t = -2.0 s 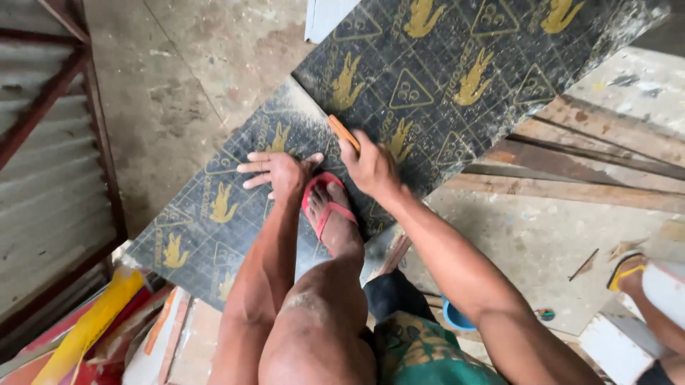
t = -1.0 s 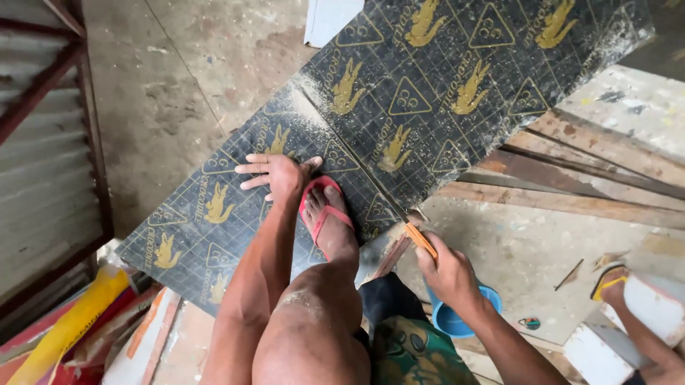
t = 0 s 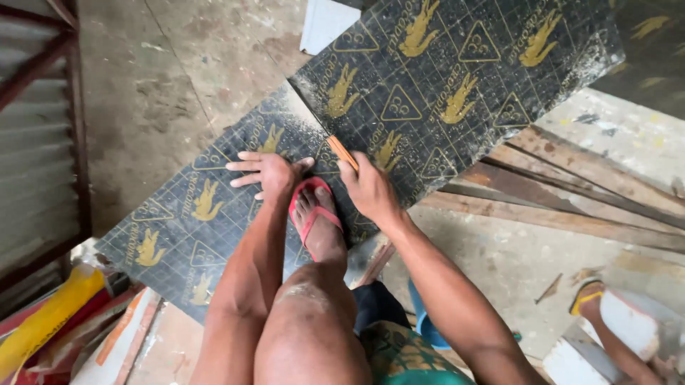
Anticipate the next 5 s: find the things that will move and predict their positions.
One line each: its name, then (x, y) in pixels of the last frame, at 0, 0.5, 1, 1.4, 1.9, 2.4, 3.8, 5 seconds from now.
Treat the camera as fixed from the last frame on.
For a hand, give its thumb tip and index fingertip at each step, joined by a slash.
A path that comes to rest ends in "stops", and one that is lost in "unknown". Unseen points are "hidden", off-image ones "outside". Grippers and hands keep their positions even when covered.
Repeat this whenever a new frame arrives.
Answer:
hand saw with orange handle: (317, 123) (294, 95) (357, 184) (319, 135) (277, 75) (313, 125) (292, 89) (304, 101)
right hand: (340, 165)/(344, 157) (312, 141)/(324, 138) (387, 233)/(394, 217) (344, 185)/(354, 176) (288, 118)/(304, 119) (337, 174)/(345, 171) (306, 140)/(319, 138) (326, 142)/(334, 142)

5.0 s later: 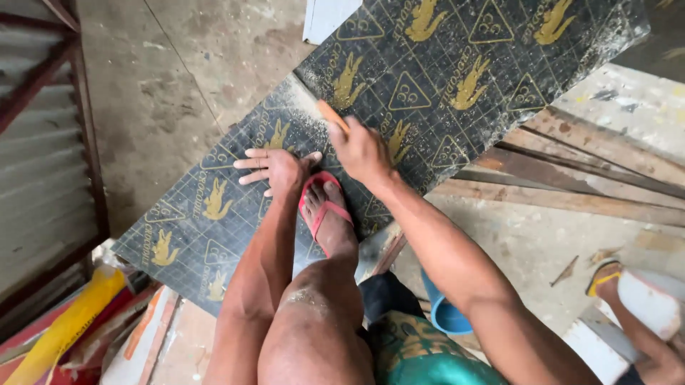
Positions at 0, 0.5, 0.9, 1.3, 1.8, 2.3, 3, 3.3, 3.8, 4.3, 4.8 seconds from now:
hand saw with orange handle: (309, 91) (356, 158) (368, 180) (303, 90) (332, 135) (390, 208) (381, 199) (295, 91) (306, 94) (370, 184) (379, 199)
left hand: (317, 161)/(247, 153) (312, 165)/(248, 153) (314, 175)/(250, 161) (311, 168)/(245, 154) (316, 165)/(247, 156) (322, 150)/(246, 162) (313, 165)/(244, 156) (312, 167)/(245, 155) (312, 166)/(247, 156) (308, 168)/(244, 157) (311, 172)/(245, 159)
right hand: (333, 132)/(341, 133) (384, 204)/(390, 192) (391, 229)/(399, 215) (323, 132)/(334, 135) (353, 185)/(364, 171) (418, 260)/(422, 249) (406, 248)/(414, 241) (313, 131)/(326, 134) (325, 135)/(334, 137) (399, 233)/(403, 218) (408, 247)/(412, 230)

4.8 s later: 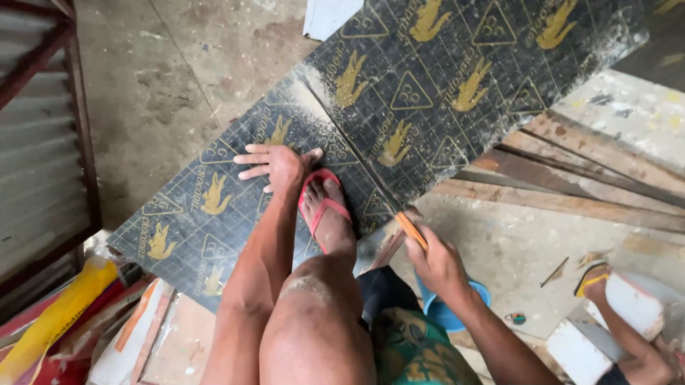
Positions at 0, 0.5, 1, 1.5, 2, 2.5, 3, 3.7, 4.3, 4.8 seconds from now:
hand saw with orange handle: (382, 192) (320, 111) (386, 199) (354, 154) (314, 96) (323, 111) (369, 178) (334, 129) (350, 159) (383, 207)
right hand: (409, 240)/(413, 224) (341, 152)/(340, 137) (406, 241)/(404, 231) (377, 196)/(381, 189) (333, 133)/(337, 139) (339, 149)/(345, 140) (390, 220)/(394, 214) (358, 168)/(358, 178) (372, 204)/(375, 195) (404, 255)/(405, 255)

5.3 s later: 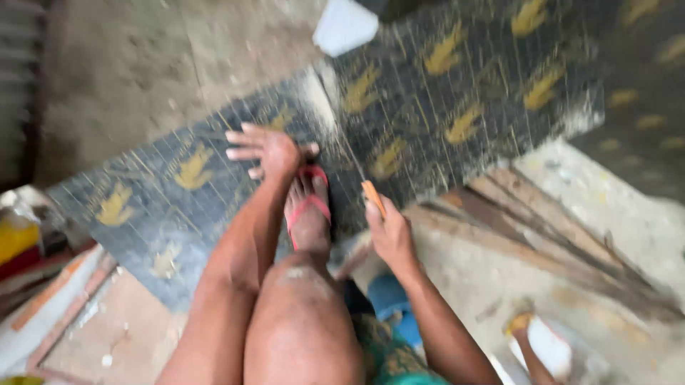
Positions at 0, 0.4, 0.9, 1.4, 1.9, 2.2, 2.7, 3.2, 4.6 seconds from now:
hand saw with orange handle: (356, 164) (331, 93) (362, 153) (387, 219) (365, 170) (345, 136) (379, 204) (357, 146) (370, 193)
left hand: (283, 149)/(243, 128) (281, 148)/(241, 125) (314, 154)/(250, 126) (312, 158)/(248, 129) (311, 157)/(250, 128) (312, 154)/(248, 127) (312, 156)/(248, 130) (314, 157)/(249, 129) (306, 90)/(293, 89)
right hand: (372, 204)/(369, 200) (345, 128)/(345, 140) (376, 194)/(377, 189) (402, 261)/(402, 252) (378, 212)/(379, 207) (353, 173)/(358, 167) (395, 248)/(395, 247) (373, 196)/(374, 185) (400, 261)/(398, 240)

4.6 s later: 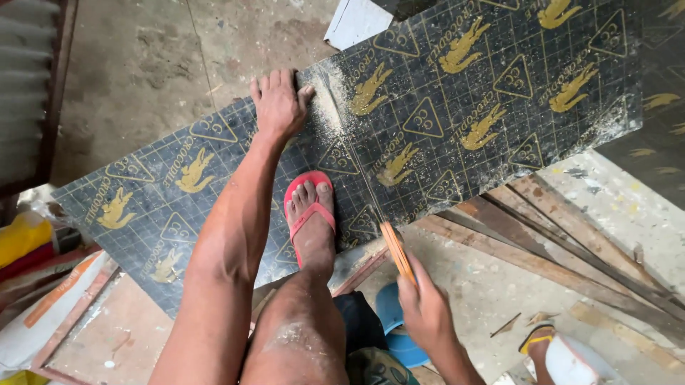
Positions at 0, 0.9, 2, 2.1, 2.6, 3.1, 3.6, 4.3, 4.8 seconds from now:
hand saw with orange handle: (374, 200) (347, 136) (373, 196) (385, 216) (357, 147) (323, 65) (353, 133) (341, 96) (386, 211)
right hand: (405, 277)/(404, 253) (375, 200)/(369, 168) (401, 268)/(402, 242) (412, 291)/(413, 267) (385, 215)/(380, 196) (341, 116)/(335, 120) (376, 192)/(370, 168) (361, 153)/(355, 156) (411, 273)/(412, 253)

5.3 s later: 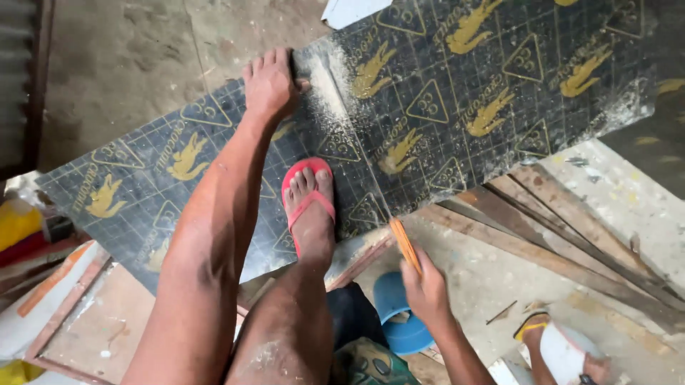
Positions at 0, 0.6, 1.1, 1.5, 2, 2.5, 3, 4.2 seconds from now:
hand saw with orange handle: (382, 198) (380, 184) (344, 95) (367, 153) (386, 206) (366, 149) (324, 36) (349, 82)
left hand: (308, 80)/(289, 56) (315, 95)/(289, 50) (309, 94)/(288, 60) (315, 93)/(289, 53) (311, 93)/(289, 56) (313, 95)/(290, 58) (300, 84)/(293, 58) (309, 82)/(295, 53)
right hand: (406, 261)/(406, 241) (404, 247)/(402, 225) (367, 160)/(360, 153) (391, 213)/(390, 197) (410, 272)/(411, 248) (392, 218)/(388, 222) (341, 87)/(340, 107) (371, 142)/(369, 154)

